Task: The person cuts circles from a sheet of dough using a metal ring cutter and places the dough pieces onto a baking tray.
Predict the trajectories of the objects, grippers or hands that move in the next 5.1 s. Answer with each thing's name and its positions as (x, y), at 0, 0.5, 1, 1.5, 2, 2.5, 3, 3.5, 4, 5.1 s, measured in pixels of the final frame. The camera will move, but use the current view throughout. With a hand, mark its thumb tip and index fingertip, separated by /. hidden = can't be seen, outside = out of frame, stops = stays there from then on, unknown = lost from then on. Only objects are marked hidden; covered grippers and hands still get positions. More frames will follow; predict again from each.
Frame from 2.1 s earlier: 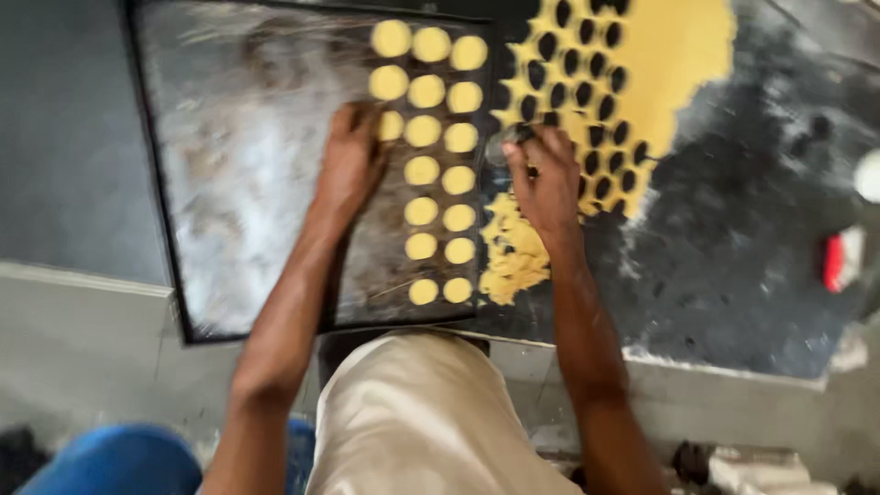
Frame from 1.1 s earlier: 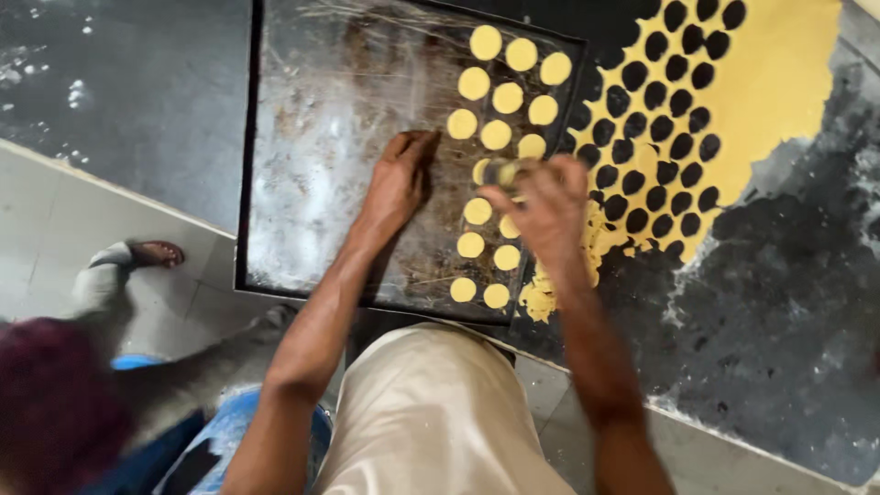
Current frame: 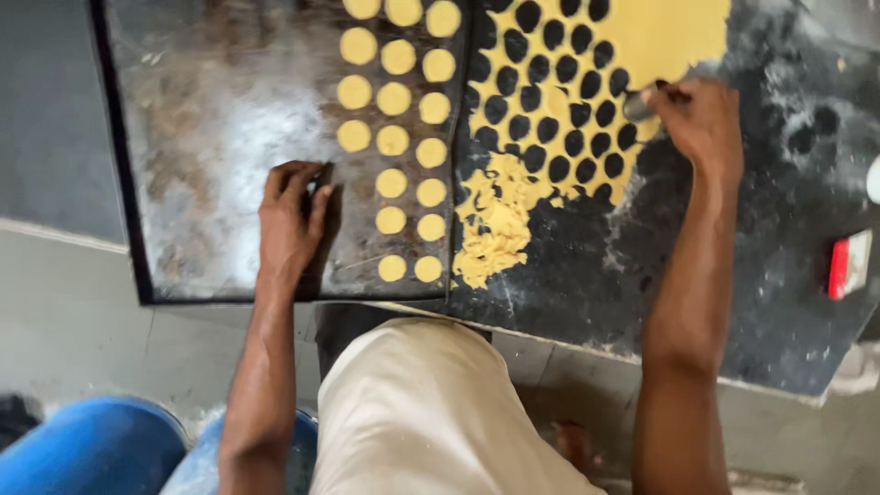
metal ring cutter: (643, 103) (403, 170) (672, 95) (644, 92) (412, 204) (666, 58) (611, 88) (435, 227) (651, 32) (404, 46)
left hand: (326, 187)/(318, 163) (346, 200)/(344, 163) (351, 196)/(341, 161) (316, 221)/(312, 200) (349, 245)/(346, 207) (328, 233)/(319, 205) (312, 259)/(307, 236) (347, 291)/(355, 253) (346, 268)/(343, 236) (339, 40)/outside
right hand: (645, 94)/(666, 102) (405, 156)/(411, 156) (677, 105)/(666, 100) (642, 82)/(661, 82) (405, 205)/(423, 195) (674, 71)/(663, 70) (613, 80)/(629, 75) (433, 224)/(447, 223) (664, 39)/(652, 39) (421, 40)/(431, 42)

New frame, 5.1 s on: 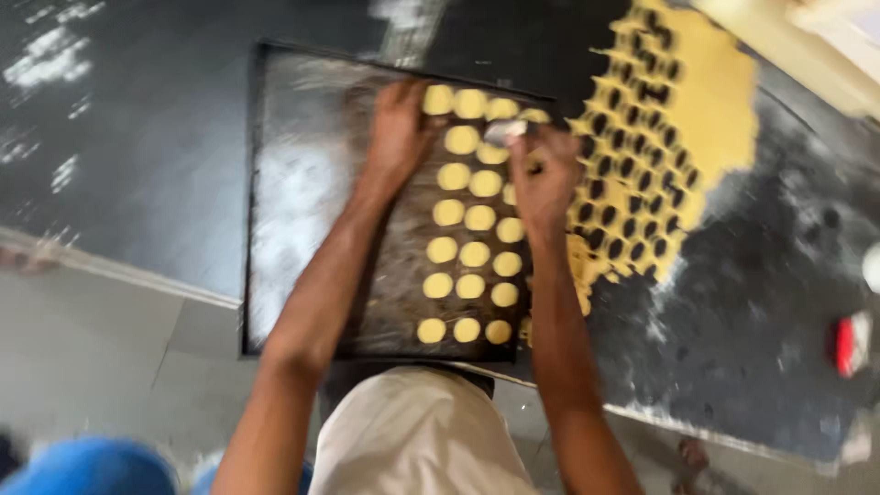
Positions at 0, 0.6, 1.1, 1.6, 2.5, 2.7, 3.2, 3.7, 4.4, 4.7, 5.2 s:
metal ring cutter: (506, 133) (690, 105) (523, 124) (599, 161) (571, 157) (459, 164) (682, 161) (697, 109) (510, 190) (663, 146) (687, 89)
yellow dough disc: hidden hidden (525, 124) (437, 126) stops
yellow dough disc: hidden hidden hidden hidden (572, 156) (531, 157) (430, 159) stops
left hand: (442, 120)/(430, 76) (447, 106)/(437, 69) (405, 118)/(420, 90) (435, 144)/(437, 107) (399, 164)/(408, 146) (403, 173)/(414, 147) (430, 179)/(426, 144) (397, 202)/(395, 177) (414, 210)/(416, 177) (427, 214)/(422, 179) (387, 237)/(385, 214)
right hand: (523, 131)/(530, 133) (691, 111)/(691, 101) (505, 138)/(534, 123) (603, 174)/(603, 171) (561, 171)/(582, 164) (441, 175)/(465, 166) (678, 170)/(668, 168) (717, 106)/(725, 105) (506, 196)/(518, 193) (655, 159)/(651, 151) (706, 84)/(718, 82)

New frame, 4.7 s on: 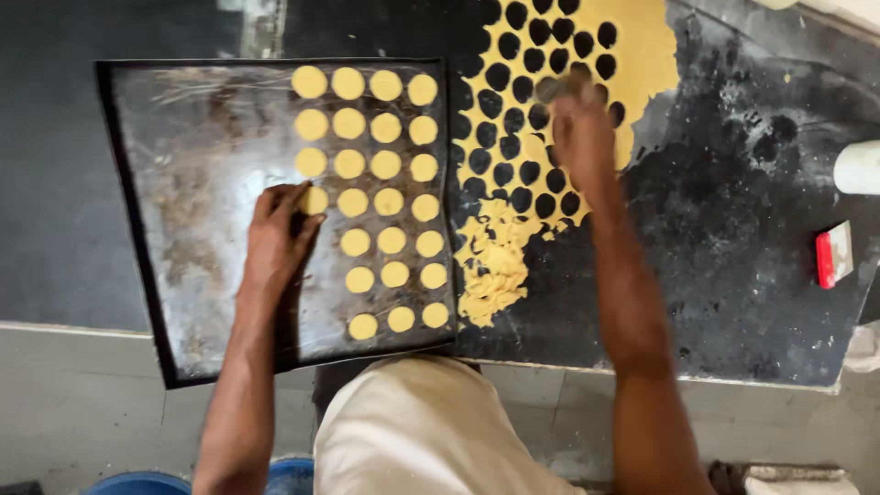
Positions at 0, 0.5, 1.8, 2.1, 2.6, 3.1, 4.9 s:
metal ring cutter: (558, 89) (592, 21) (656, 86) (631, 75) (348, 279) (516, 222) (596, 154)
yellow dough disc: hidden hidden hidden hidden (350, 276) (328, 281) (324, 285)
left hand: (322, 217)/(307, 182) (283, 250)/(275, 227) (317, 253)/(309, 223) (291, 267)/(282, 244) (284, 292)/(287, 256) (329, 302)/(324, 267) (328, 333)/(323, 300)
right hand: (553, 105)/(548, 97) (609, 11)/(622, 5) (665, 100)/(659, 101) (635, 65)/(638, 66) (331, 291)/(349, 269) (512, 234)/(514, 225) (602, 174)/(598, 169)

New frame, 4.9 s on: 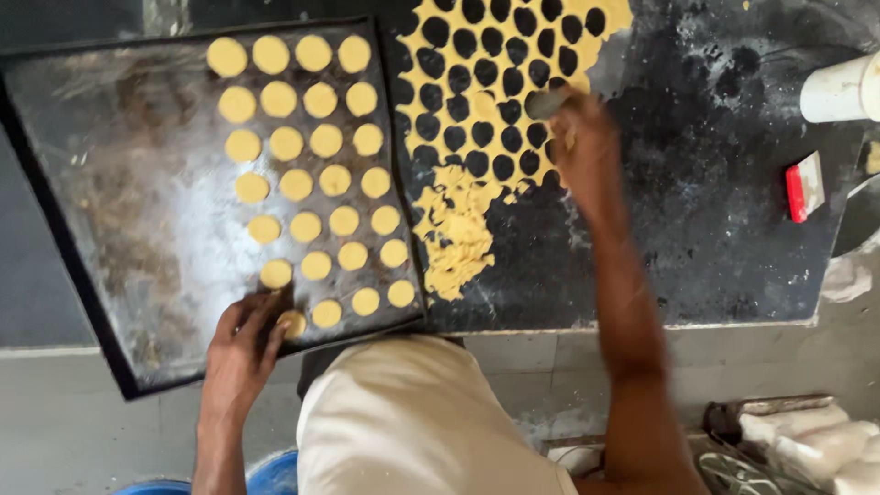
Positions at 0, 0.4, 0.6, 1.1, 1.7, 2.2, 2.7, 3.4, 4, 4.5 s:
metal ring cutter: (547, 103) (576, 66) (589, 50) (618, 12) (553, 77) (370, 168) (254, 52) outside (274, 74) (419, 90)
yellow dough disc: hidden hidden hidden hidden hidden hidden hidden hidden (274, 75) (203, 114)
left hand: (284, 324)/(274, 290) (268, 309)/(259, 281) (262, 317)/(253, 289) (271, 310)/(264, 285) (210, 294)/(203, 269) (197, 165)/(197, 147) (202, 90)/(163, 49) (162, 113)/(149, 90) (148, 127)/(139, 98) (217, 133)/(186, 95)
right hand: (556, 125)/(551, 119) (674, 2)/outside outside (631, 16)/(631, 12) (570, 49)/(559, 66) (374, 150)/(374, 151) (252, 69)/(267, 64) outside (259, 101)/(289, 81) (426, 98)/(431, 97)

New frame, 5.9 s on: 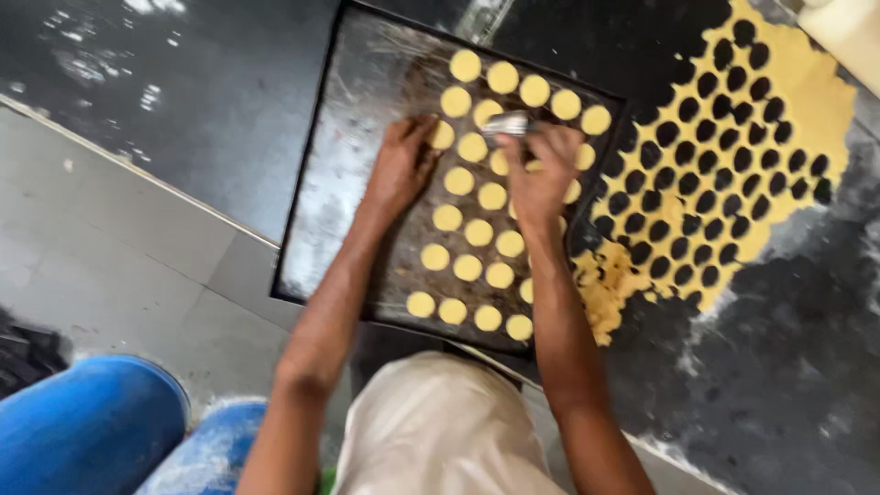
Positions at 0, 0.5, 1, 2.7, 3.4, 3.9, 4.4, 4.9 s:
metal ring cutter: (506, 127) (822, 161) (817, 143) (790, 127) (535, 170) (808, 107) (637, 169) (452, 235)
left hand: (430, 146)/(434, 112) (434, 142)/(436, 110) (397, 177)/(400, 155) (391, 204)/(389, 180) (423, 216)/(421, 179) (400, 225)/(395, 194) (375, 239)/(373, 218) (388, 260)/(397, 229)
right hand: (497, 136)/(510, 135) (838, 172)/(832, 168) (836, 138)/(835, 140) (816, 115)/(815, 121) (541, 192)/(546, 187) (836, 114)/(826, 108) unknown

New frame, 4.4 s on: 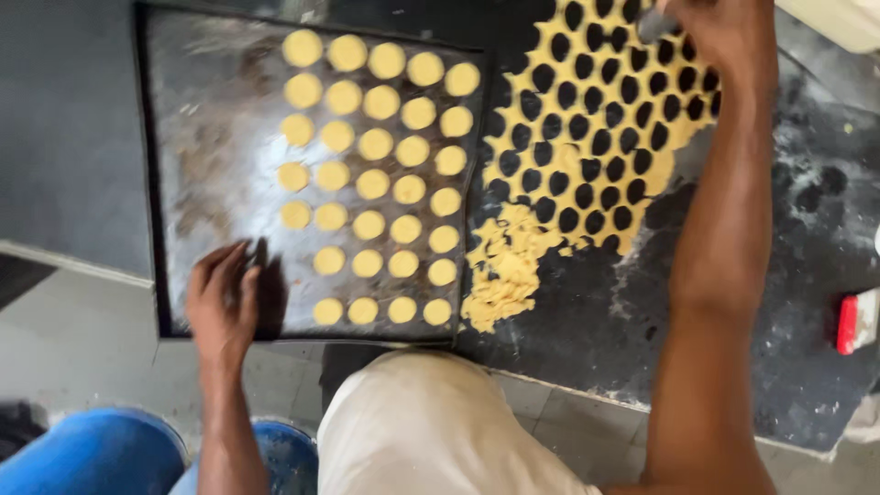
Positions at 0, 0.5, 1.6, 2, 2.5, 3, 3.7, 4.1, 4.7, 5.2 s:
metal ring cutter: (514, 125) (339, 242) (407, 212) (431, 202) (402, 246) (419, 220) (455, 242) (495, 235) (525, 216) (551, 200)
left hand: (251, 268)/(242, 246) (278, 284)/(278, 250) (272, 293)/(263, 269) (258, 304)/(261, 278) (298, 333)/(291, 298) (314, 289)/(307, 257) (452, 264)/(454, 225) (499, 254)/(503, 219) (455, 214)/(458, 183) (549, 226)/(547, 169)

